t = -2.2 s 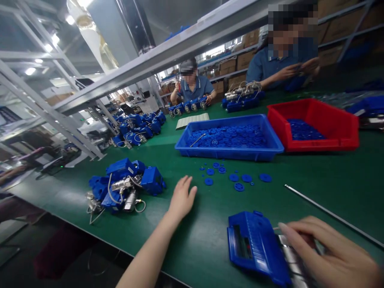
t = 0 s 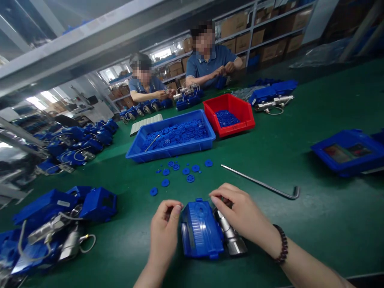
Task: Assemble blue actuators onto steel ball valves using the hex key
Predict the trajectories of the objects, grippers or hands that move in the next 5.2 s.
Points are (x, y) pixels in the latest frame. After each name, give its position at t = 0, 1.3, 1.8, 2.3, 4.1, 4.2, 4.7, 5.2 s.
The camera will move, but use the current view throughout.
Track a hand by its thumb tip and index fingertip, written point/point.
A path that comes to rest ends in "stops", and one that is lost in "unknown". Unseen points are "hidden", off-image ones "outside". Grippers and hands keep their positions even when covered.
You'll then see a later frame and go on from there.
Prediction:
blue actuator with steel valve: (202, 229) (203, 233) (202, 226) (199, 231) (203, 216) (205, 219) (207, 231) (205, 232)
tiny blue plastic plug: (181, 208) (168, 207) (166, 211) (166, 207) (186, 210) (202, 207) hidden hidden
left hand: (178, 203)/(179, 207) (167, 203)/(164, 208) (167, 209)/(161, 214) (166, 205)/(163, 209) (185, 209)/(185, 205) (200, 210)/(203, 209) (201, 209)/(208, 210) (201, 209)/(209, 196)
right hand: (214, 197)/(208, 201) (215, 203)/(209, 211) unknown

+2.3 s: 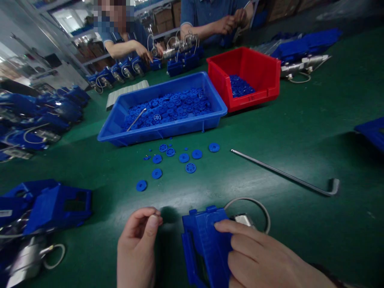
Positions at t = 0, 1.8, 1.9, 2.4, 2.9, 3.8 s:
blue actuator with steel valve: (207, 248) (219, 242) (225, 250) (228, 266) (227, 273) (222, 268)
tiny blue plastic plug: (157, 214) (190, 231) (220, 230) hidden hidden hidden
left hand: (156, 215)/(152, 214) (188, 228)/(189, 223) (215, 235)/(223, 235) (214, 227)/(223, 223) (214, 227)/(224, 203) (226, 278)/(195, 221)
right hand: (214, 264)/outside (247, 189)/(243, 201) (245, 186)/(242, 199) (242, 182)/(242, 195) (238, 172)/(232, 164) (264, 165)/(269, 171)

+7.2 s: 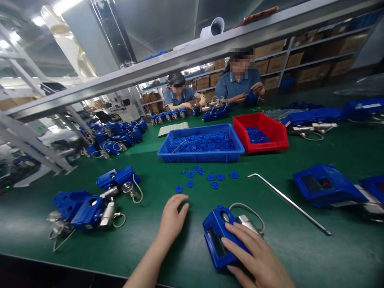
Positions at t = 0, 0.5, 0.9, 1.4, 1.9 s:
blue actuator with steel valve: (221, 235) (228, 235) (232, 240) (232, 238) (231, 237)
long steel hex key: (289, 201) (284, 194) (279, 195) (261, 207) (244, 200)
left hand: (190, 203)/(190, 198) (220, 216)/(221, 200) (227, 216)/(236, 213) (226, 222)/(233, 215) (232, 224)/(233, 213)
right hand: (233, 265)/(221, 242) (273, 193)/(271, 185) (277, 193)/(274, 193) (262, 211)/(250, 210) (247, 200)/(238, 204)

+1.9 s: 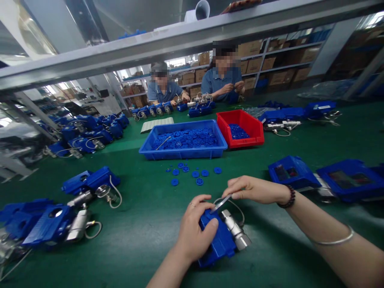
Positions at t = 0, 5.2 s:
blue actuator with steel valve: (215, 238) (219, 224)
long steel hex key: (227, 198) (255, 279)
left hand: (216, 223)/(216, 211) (230, 236)/(222, 219)
right hand: (229, 197)/(221, 201) (230, 284)/(222, 280)

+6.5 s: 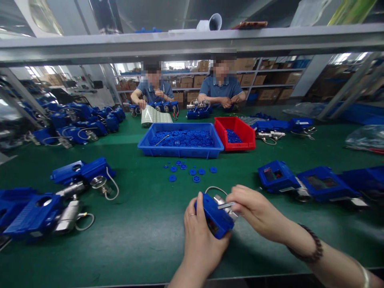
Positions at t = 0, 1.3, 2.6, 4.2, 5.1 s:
blue actuator with steel valve: (214, 215) (206, 238) (209, 240) (234, 233) (266, 184)
left hand: (219, 233)/(198, 195) (210, 279)/(201, 205) (209, 278)/(204, 211) unknown
right hand: (234, 207)/(228, 212) (211, 217)/(217, 222) (198, 177)/(200, 179) (234, 247)/(226, 216) unknown

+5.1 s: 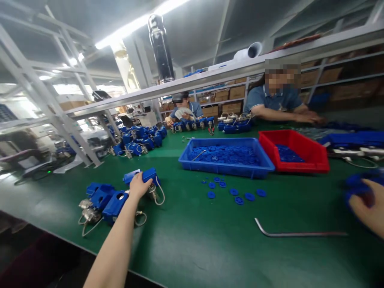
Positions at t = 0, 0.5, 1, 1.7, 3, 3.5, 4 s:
blue actuator with steel valve: (360, 225) (379, 203) stops
blue actuator with steel valve: (147, 178) (196, 207) (203, 256) (212, 241) (237, 252) (232, 250) (232, 241)
round blue plastic cap: (234, 192) (234, 191) (238, 191) (278, 212) (235, 233) hidden hidden
left hand: (152, 174)/(147, 169) (199, 216)/(187, 200) (203, 281)/(181, 242) (220, 237)/(214, 207) outside/(220, 220) outside/(239, 234) (239, 259)/(241, 243)

